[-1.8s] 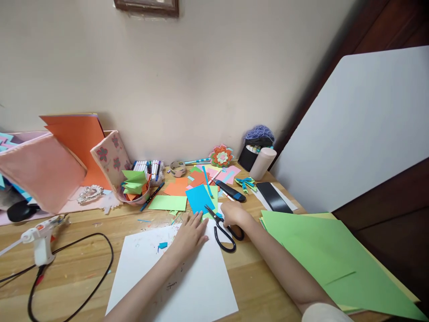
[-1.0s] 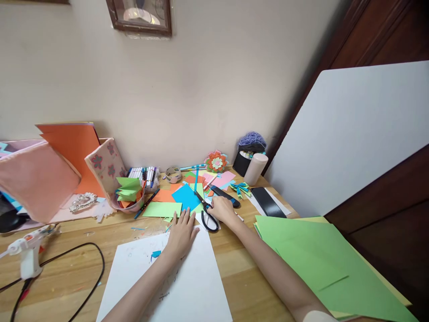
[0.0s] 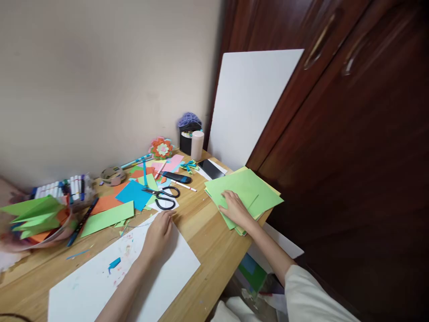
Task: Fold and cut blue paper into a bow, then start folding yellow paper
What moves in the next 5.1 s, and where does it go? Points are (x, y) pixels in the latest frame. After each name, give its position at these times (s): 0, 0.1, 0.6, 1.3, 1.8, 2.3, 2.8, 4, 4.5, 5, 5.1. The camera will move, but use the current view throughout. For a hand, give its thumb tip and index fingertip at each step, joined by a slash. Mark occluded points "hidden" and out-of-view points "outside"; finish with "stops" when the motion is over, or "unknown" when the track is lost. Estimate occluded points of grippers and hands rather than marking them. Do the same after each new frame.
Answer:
small light green paper piece: hidden hidden (230, 209) (234, 206) (216, 202) (210, 201) (206, 199) (243, 210) (280, 158) (250, 186) (250, 187)
left hand: (172, 218)/(177, 213) (193, 217)/(196, 211) (221, 213)/(222, 208) (225, 220)/(229, 215) (207, 201)/(216, 200) (205, 203)/(208, 202) (201, 201)/(203, 198) (232, 205)/(232, 202) (234, 197)/(231, 196) (223, 203)/(220, 200) (225, 204)/(221, 200)
right hand: (221, 205)/(220, 195) (231, 213)/(235, 198) (236, 211)/(238, 200) (246, 205)/(240, 199) (231, 217)/(216, 211) (229, 215)/(234, 196) (232, 213)/(234, 198) (251, 192)/(257, 186) (298, 166)/(297, 166) (270, 188)/(270, 186) (263, 193)/(268, 187)

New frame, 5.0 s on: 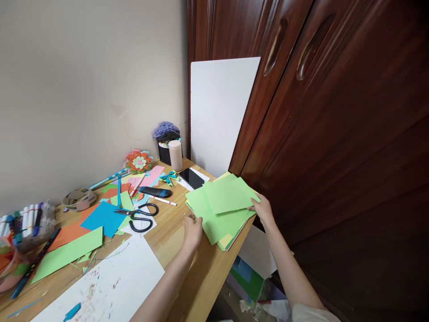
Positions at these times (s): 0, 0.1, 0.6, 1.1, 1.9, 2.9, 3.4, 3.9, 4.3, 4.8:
small light green paper piece: (231, 195) (231, 196) (241, 195) (241, 195) hidden hidden hidden hidden hidden hidden
large light green paper sheet: (218, 217) (218, 217) (228, 199) (231, 197) (225, 209) (201, 218) stops
yellow paper sheet: (226, 240) (226, 240) (216, 219) (217, 211) (115, 278) outside outside outside outside outside
left hand: (203, 217)/(201, 215) (205, 219)/(202, 214) (200, 205)/(203, 202) (198, 199)/(195, 195) (36, 304)/(49, 294) outside outside outside outside outside
right hand: (251, 195)/(251, 192) (245, 200)/(250, 193) (226, 218)/(223, 210) (233, 212)/(226, 211) (213, 235)/(215, 209) outside (89, 310)/(100, 270) outside/(92, 302) outside/(81, 314) (5, 291)/(23, 259)

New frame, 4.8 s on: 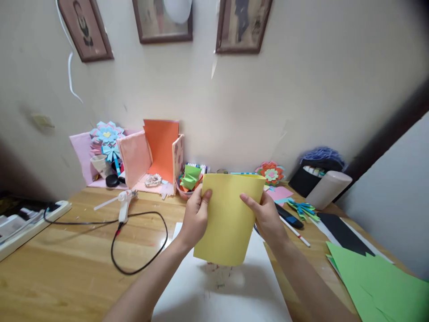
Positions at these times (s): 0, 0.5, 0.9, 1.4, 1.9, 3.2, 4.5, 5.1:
yellow paper sheet: (228, 217) (236, 206) (240, 208) (242, 209) (243, 207) (235, 223) (243, 214) (234, 196)
left hand: (211, 191)/(215, 184) (216, 169)/(224, 167) (215, 174)/(226, 171) (211, 173)/(224, 168) (213, 171)/(225, 169) (209, 174)/(209, 185) (237, 190)/(237, 192) (225, 178)/(225, 176)
right hand: (241, 196)/(239, 186) (248, 183)/(246, 177) (249, 186)/(247, 177) (255, 184)/(250, 180) (260, 178)/(255, 176) (273, 175)/(271, 189) (274, 171)/(266, 172) (258, 176)/(249, 180)

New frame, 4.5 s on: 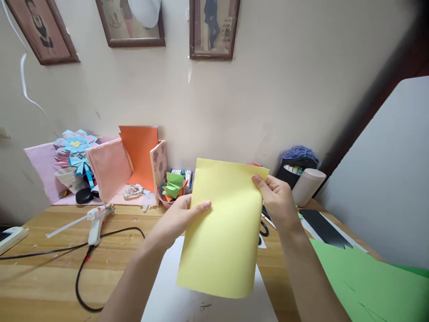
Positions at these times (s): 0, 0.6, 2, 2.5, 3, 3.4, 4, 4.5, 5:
yellow paper sheet: (223, 226) (214, 207) (202, 182) (192, 178) (192, 180) (221, 166) (223, 164) (224, 162) (201, 165)
left hand: (214, 201)/(216, 202) (201, 188)/(204, 184) (191, 185)/(190, 188) (180, 183)/(179, 186) (179, 185)/(178, 187) (186, 178)/(189, 185) (212, 195)/(212, 203) (211, 196)/(203, 211) (183, 195)/(170, 213)
right hand: (251, 176)/(244, 178) (236, 182)/(229, 186) (219, 195)/(216, 208) (208, 209)/(207, 225) (206, 222)/(204, 231) (220, 188)/(221, 196) (211, 199)/(208, 197) (224, 194)/(224, 194) (256, 181)/(255, 184)

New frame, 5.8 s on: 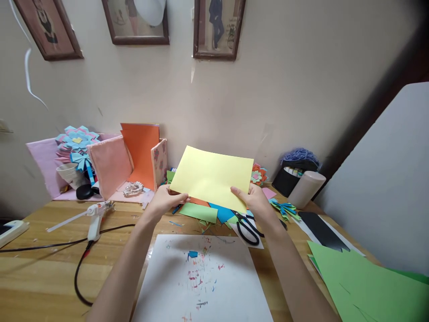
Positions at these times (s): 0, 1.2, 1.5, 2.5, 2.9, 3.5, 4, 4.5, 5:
yellow paper sheet: (213, 178) (206, 199) (215, 220) (193, 237) (194, 235) (199, 252) (207, 259) (212, 262) (195, 267)
left hand: (191, 194)/(189, 196) (193, 199)/(192, 193) (197, 219)/(197, 212) (186, 232)/(190, 231) (186, 232)/(190, 229) unknown
right hand: (230, 187)/(227, 183) (245, 204)/(227, 205) (247, 223)/(227, 222) (203, 237)/(188, 230) (205, 226)/(187, 225) (215, 239)/(208, 240) (216, 242)/(209, 239) (218, 236)/(212, 230) (228, 245)/(226, 250)

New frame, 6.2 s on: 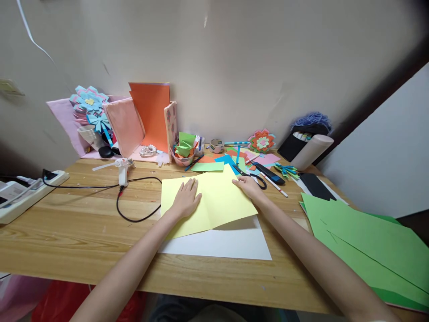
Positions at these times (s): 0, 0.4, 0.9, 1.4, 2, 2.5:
yellow paper sheet: (208, 202) (210, 203) (228, 205) (243, 198) (225, 202) (229, 199)
left hand: (201, 193)/(199, 181) (198, 192)/(198, 181) (199, 192)/(199, 181) (209, 187)/(213, 184) (214, 185)/(217, 186) (217, 186)/(221, 187)
right hand: (231, 181)/(235, 187) (236, 189)/(237, 194) (243, 210)/(241, 208) (256, 206)/(251, 204) (241, 202)/(229, 184) (245, 190)/(238, 183)

